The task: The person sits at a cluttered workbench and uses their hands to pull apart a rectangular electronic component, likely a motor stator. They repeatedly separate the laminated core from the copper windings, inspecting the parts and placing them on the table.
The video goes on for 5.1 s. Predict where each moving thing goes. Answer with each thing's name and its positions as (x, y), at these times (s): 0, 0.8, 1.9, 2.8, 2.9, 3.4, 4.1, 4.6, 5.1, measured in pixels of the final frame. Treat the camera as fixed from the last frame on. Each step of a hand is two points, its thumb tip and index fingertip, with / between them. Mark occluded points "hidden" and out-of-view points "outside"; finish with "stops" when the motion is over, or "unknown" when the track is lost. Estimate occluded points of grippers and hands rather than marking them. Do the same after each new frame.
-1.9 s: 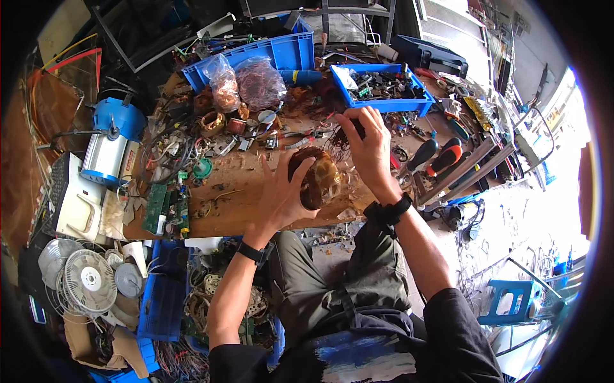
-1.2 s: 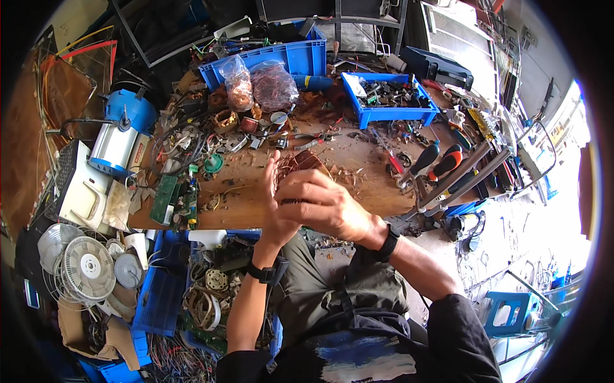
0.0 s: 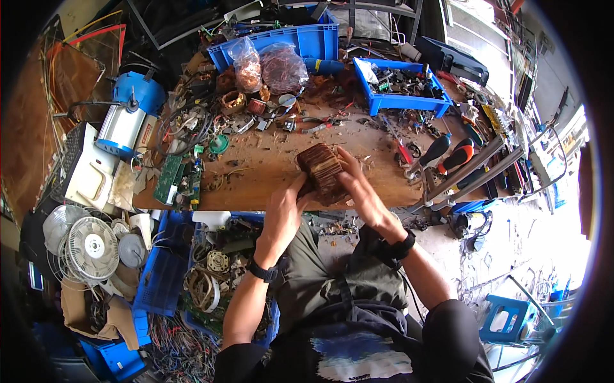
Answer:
bundle of copper wire: (305, 188) (300, 194) (306, 198) (301, 186) (300, 185) (307, 190) (310, 184) (306, 192) (352, 168)
left hand: (314, 194)/(306, 174) (301, 195)/(299, 186) (322, 203)/(302, 181) (287, 201)/(282, 186) (289, 203)/(285, 188) (309, 201)/(298, 182) (316, 186)/(308, 179) (307, 199)/(301, 186) (317, 181)/(314, 171)
right hand: (341, 174)/(340, 148) (348, 170)/(337, 162) (297, 245)/(310, 236) (323, 167)/(325, 158) (325, 166)/(324, 158) (328, 166)/(328, 153) (337, 168)/(335, 155) (355, 159)/(335, 158) (343, 176)/(337, 161)

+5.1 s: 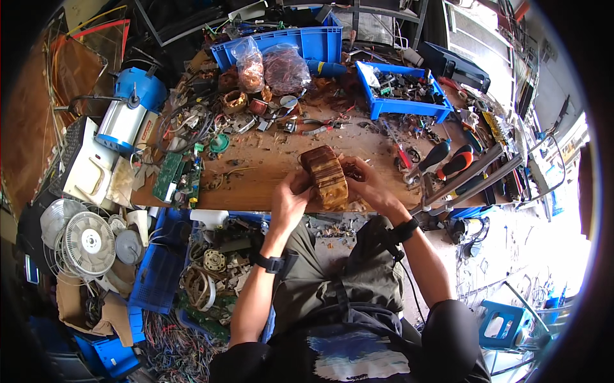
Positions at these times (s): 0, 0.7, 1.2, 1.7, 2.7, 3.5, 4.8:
brown copper-wound ring core: (325, 178) (316, 170) (313, 167) (313, 167) (313, 167) (313, 167) (318, 174)
bundle of copper wire: (350, 172) (326, 176) (311, 190) (308, 185) (302, 190) (315, 180) (302, 190)
left hand: (315, 184)/(313, 174) (328, 196)/(303, 169) (324, 205)/(279, 170) (277, 243)/(272, 187) (321, 200)/(304, 178) (324, 202)/(317, 183) (301, 199)/(297, 175)
right hand: (341, 179)/(336, 164) (324, 183)/(315, 158) (308, 208)/(312, 182) (308, 174)/(316, 165) (299, 176)/(304, 170) (293, 187)/(306, 164) (317, 152)/(319, 154)

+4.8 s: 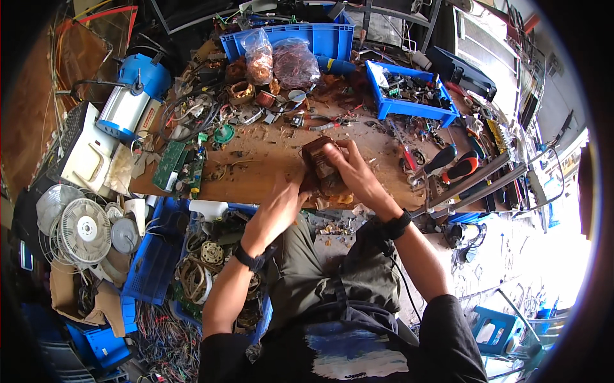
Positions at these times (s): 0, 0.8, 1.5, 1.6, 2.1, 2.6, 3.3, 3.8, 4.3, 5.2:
bundle of copper wire: (309, 184) (353, 170) (310, 156) (276, 198) (299, 177) (300, 174) (317, 184) (307, 193) (358, 172) (304, 172)
left hand: (308, 193)/(305, 169) (307, 183)/(310, 165) (337, 194)/(310, 153) (335, 186)/(305, 153) (269, 209)/(278, 154) (309, 182)/(306, 163) (321, 194)/(313, 168) (294, 202)/(292, 195) (313, 178)/(313, 171) (307, 192)/(272, 153)
right hand: (327, 147)/(329, 149) (358, 179)/(353, 166) (320, 195)/(313, 172) (302, 228)/(287, 211) (326, 167)/(327, 155) (318, 167)/(320, 147) (353, 163)/(350, 155) (355, 163)/(343, 158) (356, 170)/(350, 161) (315, 188)/(319, 168)

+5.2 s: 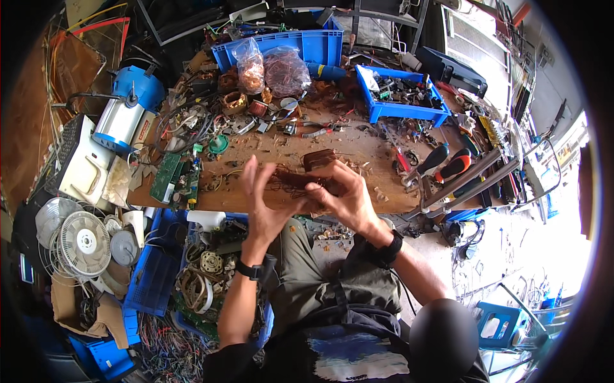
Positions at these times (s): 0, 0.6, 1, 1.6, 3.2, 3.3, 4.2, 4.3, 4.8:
bundle of copper wire: (296, 180) (291, 175) (290, 174) (280, 179) (293, 158) (292, 156) (278, 180) (285, 184) (340, 182)
left hand: (301, 199)/(264, 163) (302, 188)/(290, 172) (296, 175)/(275, 149) (258, 154)/(265, 171) (319, 196)/(281, 169) (308, 191)/(273, 166) (280, 177)/(278, 171) (290, 183)/(289, 176) (292, 187)/(301, 176)
right hand: (308, 195)/(310, 175) (307, 170)/(313, 165) (308, 171)/(305, 159) (298, 200)/(288, 183) (273, 162)/(289, 157) (271, 165)/(288, 157) (321, 217)/(346, 162) (318, 217)/(340, 164) (337, 201)/(337, 173)

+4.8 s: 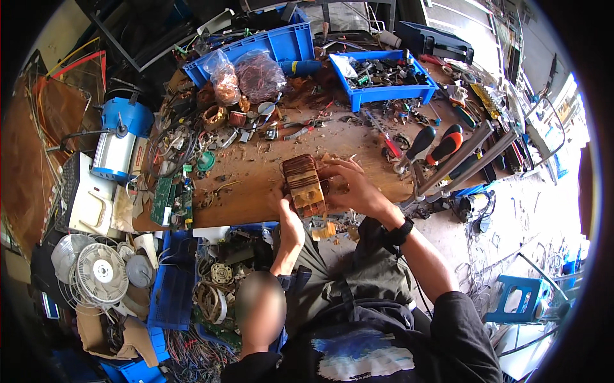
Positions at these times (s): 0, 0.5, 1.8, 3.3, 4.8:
bundle of copper wire: (328, 180) (340, 172) (289, 198) (279, 206) (337, 175)
left hand: (281, 193)/(289, 179) (288, 197)/(296, 189) (288, 204)/(286, 184) (281, 214)/(248, 187) (322, 207)/(295, 181)
right hand: (327, 199)/(324, 171) (346, 181)/(343, 158) (331, 191)/(322, 175) (285, 212)/(285, 191) (339, 173)/(343, 169)

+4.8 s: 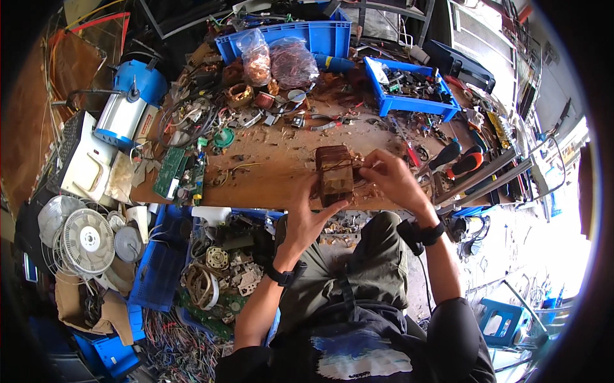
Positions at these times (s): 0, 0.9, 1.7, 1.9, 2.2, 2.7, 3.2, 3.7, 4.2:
bundle of copper wire: (360, 172) (310, 187) (304, 180) (300, 179) (302, 187) (355, 174) (378, 136) (306, 190) (310, 188)
left hand: (342, 202)/(318, 172) (308, 209)/(293, 181) (311, 182)/(312, 169) (309, 180)/(301, 175) (298, 202)/(291, 187) (309, 190)/(312, 181) (351, 203)/(331, 187) (320, 205)/(274, 187) (325, 202)/(305, 169)
right hand: (362, 171)/(366, 168) (317, 181)/(324, 170) (345, 179)/(344, 166) (353, 183)/(345, 159) (344, 187)/(341, 169) (360, 176)/(361, 162) (382, 157)/(386, 141) (320, 186)/(333, 170) (313, 195)/(327, 174)

